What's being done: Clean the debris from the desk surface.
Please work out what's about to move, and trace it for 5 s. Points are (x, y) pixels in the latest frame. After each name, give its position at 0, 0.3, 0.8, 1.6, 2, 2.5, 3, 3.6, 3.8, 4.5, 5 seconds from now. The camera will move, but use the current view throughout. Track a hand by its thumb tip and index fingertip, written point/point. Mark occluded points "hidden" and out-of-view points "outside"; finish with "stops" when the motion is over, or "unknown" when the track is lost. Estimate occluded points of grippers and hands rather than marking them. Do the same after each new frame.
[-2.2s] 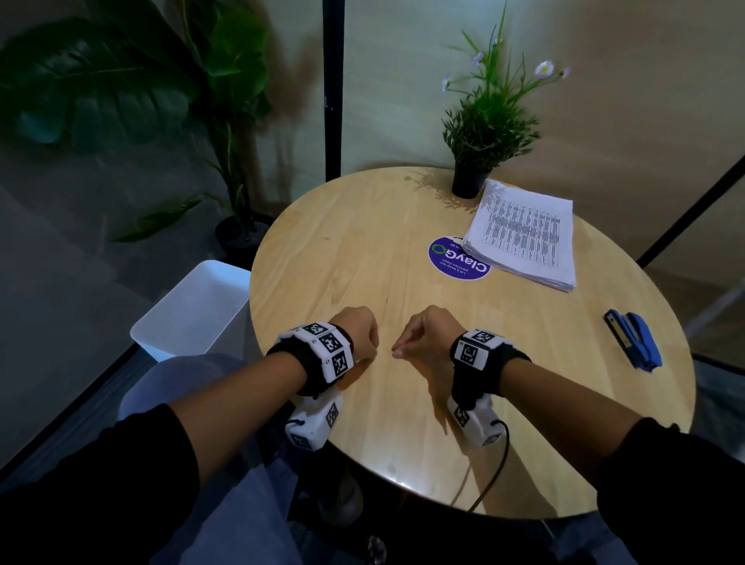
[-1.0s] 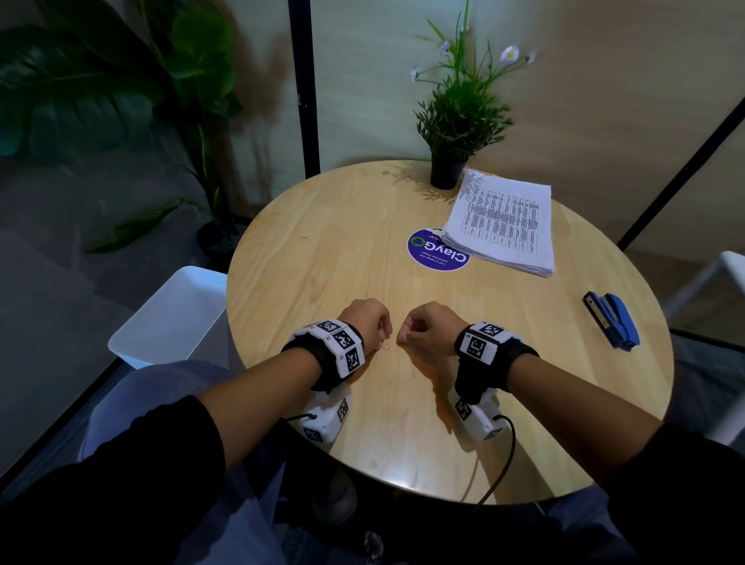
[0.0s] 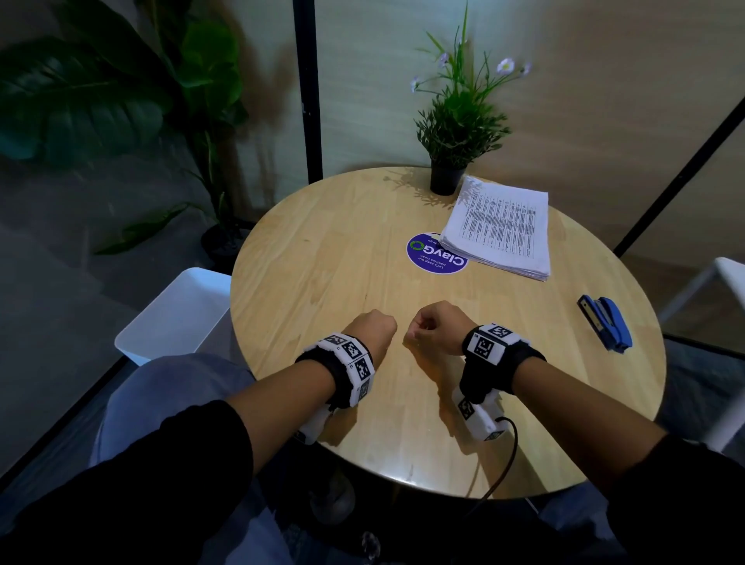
left hand: (374, 338)/(378, 341) (376, 335)/(377, 336) (323, 294)/(322, 300) (150, 287)/(155, 292) (143, 296)/(147, 296) (157, 279)/(164, 280) (205, 275)/(215, 272) (266, 338)/(268, 325) (265, 335)/(270, 326) (303, 342)/(304, 335) (304, 337)/(305, 332)
right hand: (411, 330)/(411, 336) (413, 332)/(413, 338) (396, 323)/(395, 328) (185, 279)/(190, 282) (177, 271)/(184, 275) (179, 275)/(180, 278) (249, 268)/(252, 261) (390, 343)/(376, 339) (393, 351)/(386, 340) (365, 350)/(364, 344) (373, 342)/(366, 350)

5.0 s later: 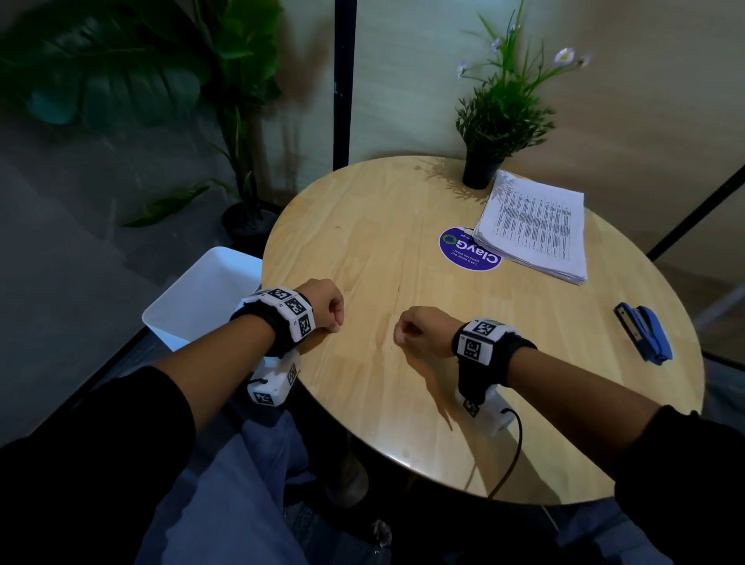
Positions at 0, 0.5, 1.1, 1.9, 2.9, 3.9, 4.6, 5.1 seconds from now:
left hand: (337, 326)/(338, 321) (345, 324)/(343, 317) (335, 323)/(328, 323) (326, 328)/(334, 323) (320, 323)/(329, 326) (178, 286)/(175, 289) (243, 289)/(236, 291) (311, 354)/(272, 362)
right hand: (407, 336)/(400, 344) (405, 335)/(401, 334) (384, 336)/(389, 335) (420, 330)/(409, 331) (396, 337)/(397, 339) (212, 258)/(224, 259) (284, 261)/(264, 258) (339, 294)/(326, 287)

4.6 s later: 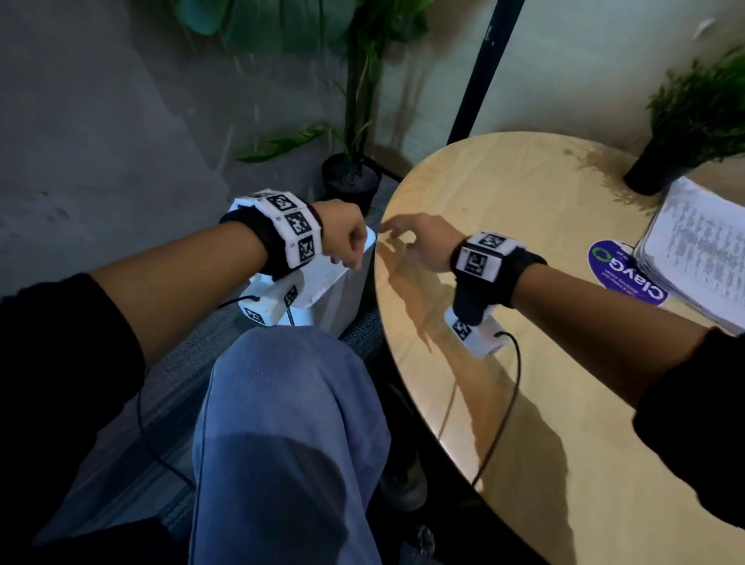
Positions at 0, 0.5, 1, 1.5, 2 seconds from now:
left hand: (360, 265)/(352, 265) (424, 362)/(377, 357) (389, 331)/(384, 356) (323, 243)/(313, 255) (284, 248)/(281, 245)
right hand: (408, 242)/(384, 232) (468, 298)/(451, 284) (462, 318)/(448, 305) (449, 309)/(437, 307) (475, 336)/(463, 332)

